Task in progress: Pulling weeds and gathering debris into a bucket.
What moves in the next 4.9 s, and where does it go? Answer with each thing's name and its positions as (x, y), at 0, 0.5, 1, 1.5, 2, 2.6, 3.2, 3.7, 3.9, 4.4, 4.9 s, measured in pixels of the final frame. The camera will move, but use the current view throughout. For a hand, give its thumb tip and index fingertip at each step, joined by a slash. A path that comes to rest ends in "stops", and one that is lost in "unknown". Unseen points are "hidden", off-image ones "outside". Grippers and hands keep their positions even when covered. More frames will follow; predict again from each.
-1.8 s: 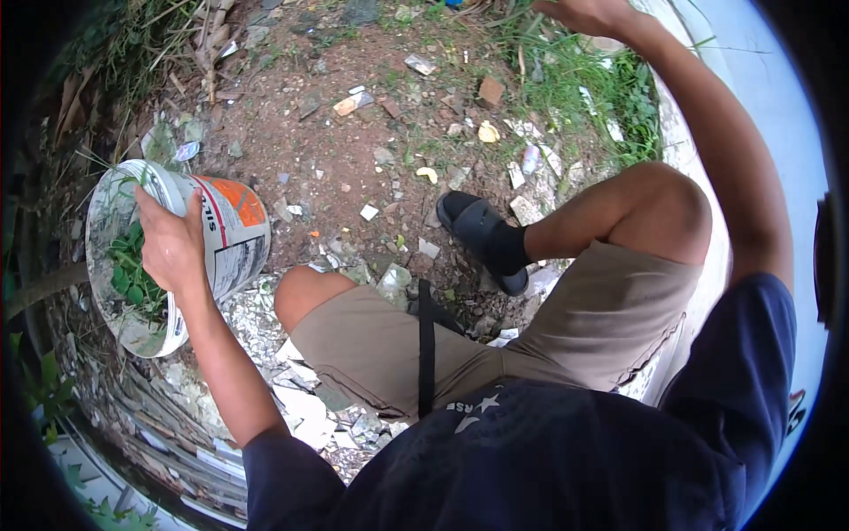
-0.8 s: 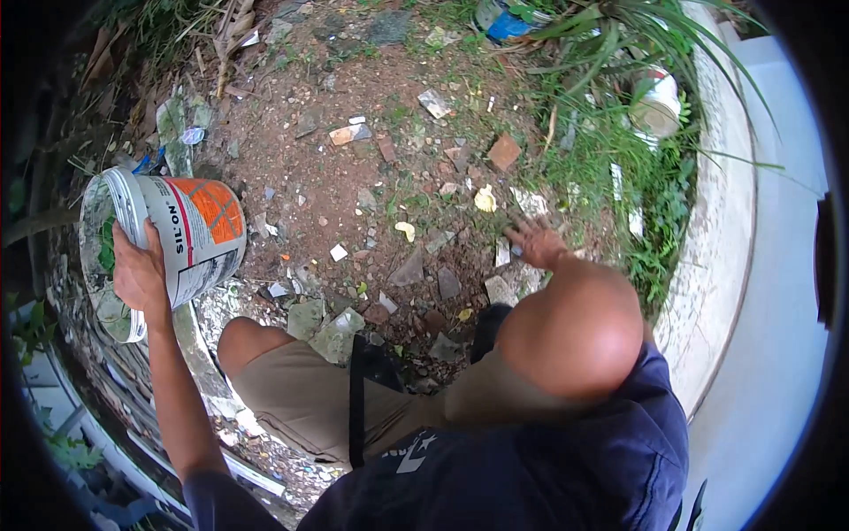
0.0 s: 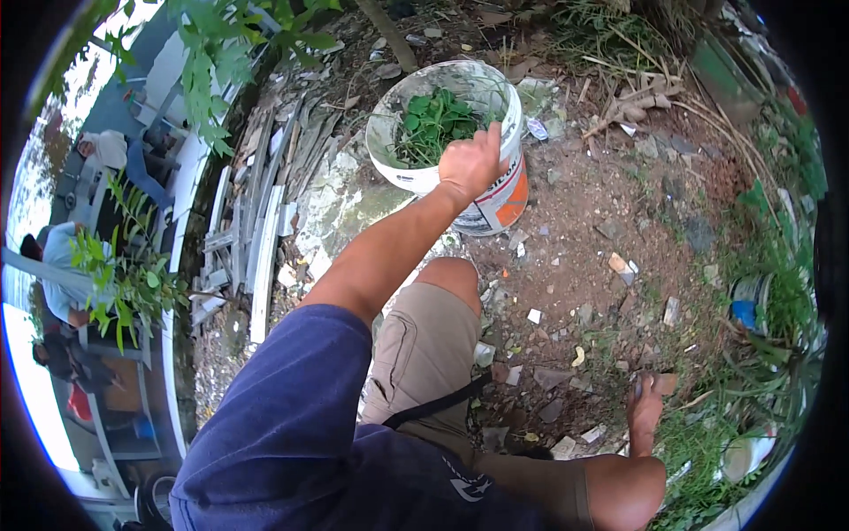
white bucket with orange label: (451, 143) (448, 138) (455, 139) (495, 177) stops
small white plastic bottle: (638, 388) (569, 51) (458, 146) hidden hidden hidden hidden hidden hidden hidden hidden
left hand: (505, 162)/(491, 128) (513, 161)/(502, 140) (516, 164)/(509, 144) (505, 151)/(487, 113) (496, 145)/(475, 103) (498, 145)/(476, 103) (495, 145)/(472, 102) (497, 144)/(473, 102) stops
right hand: (635, 394)/(643, 372) (525, 44)/outside (604, 165)/(610, 140) (635, 435)/(640, 429) (604, 420)/(609, 420) (617, 418)/(617, 429) (656, 431)/(652, 437) (616, 421)/(616, 427) (605, 424)/(603, 433) (602, 406)/(607, 418) (630, 410)/(629, 413)

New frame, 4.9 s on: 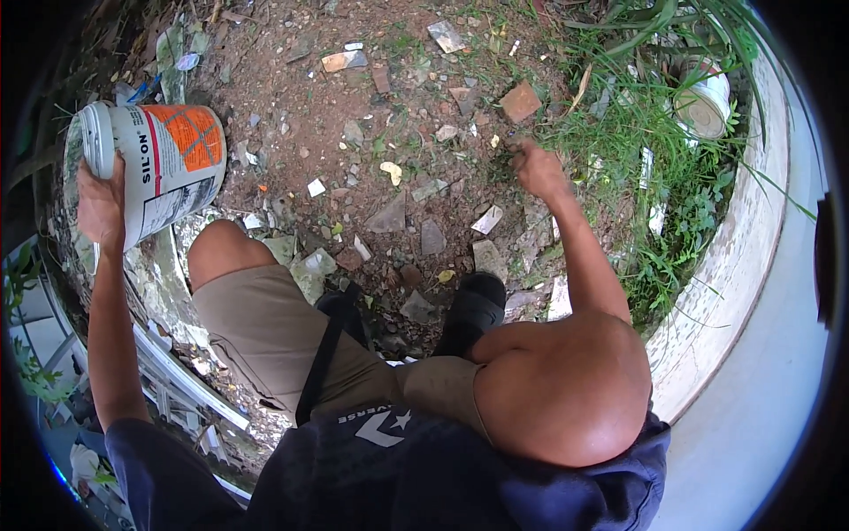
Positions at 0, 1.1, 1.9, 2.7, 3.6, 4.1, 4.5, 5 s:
clump of grassy weeds: (505, 162) (417, 132) (404, 159) (423, 152) (397, 153) (484, 120) (413, 160) (408, 143)
right hand: (514, 157)/(519, 159) (440, 144)/(422, 127) (427, 183)/(424, 175) (435, 166)/(421, 158) (417, 148)/(401, 137) (492, 136)/(491, 121) (429, 166)/(423, 153) (424, 150)/(417, 143)

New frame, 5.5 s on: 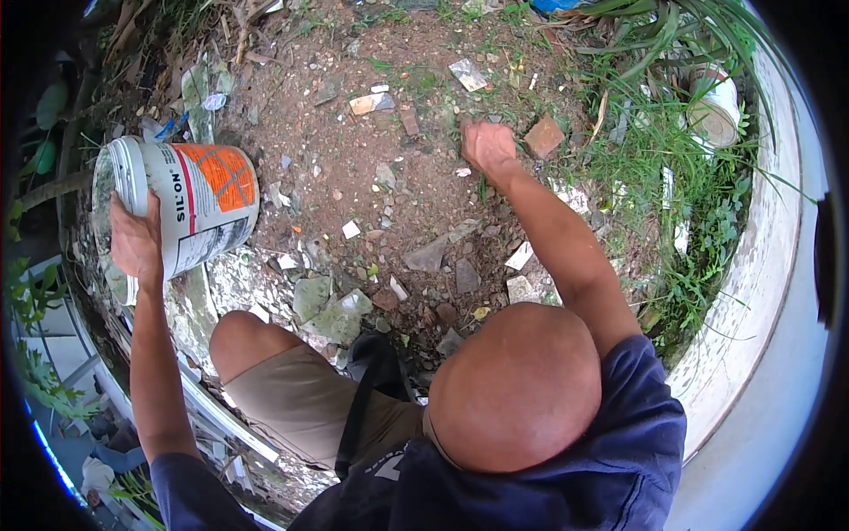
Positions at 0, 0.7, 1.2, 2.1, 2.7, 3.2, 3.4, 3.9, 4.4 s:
clump of grassy weeds: (460, 130) (465, 130) (517, 100) (551, 108) (566, 116) (491, 176) (582, 149) (589, 162) (530, 177)
curved pale yellow scrap: hidden (464, 150) (450, 172) stops
right hand: (467, 137)/(471, 132) (475, 136)/(478, 141) (516, 107)/(519, 111) (540, 114)/(552, 117) (546, 133)/(549, 127) (524, 179)/(525, 177) (587, 153)/(590, 152) (588, 182)/(592, 185) (542, 200)/(546, 192)

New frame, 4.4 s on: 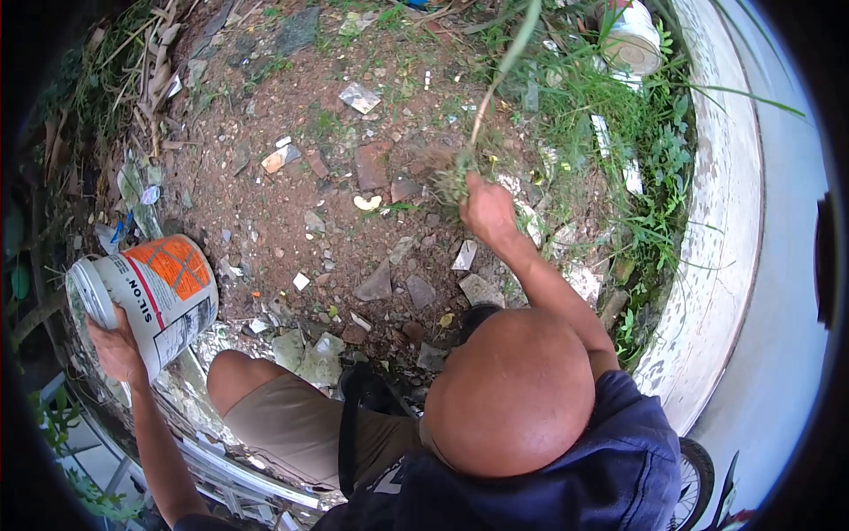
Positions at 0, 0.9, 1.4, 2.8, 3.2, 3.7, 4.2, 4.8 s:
clump of grassy weeds: (452, 177) (528, 161) (519, 131) (505, 210) (536, 111) (478, 128) (567, 195) (485, 152)
right hand: (471, 195)/(474, 186) (535, 170)/(540, 172) (533, 140)/(533, 136) (540, 209)/(540, 212) (535, 129)/(545, 131) (483, 148)/(493, 138) (566, 209)/(578, 196) (488, 163)/(487, 157)

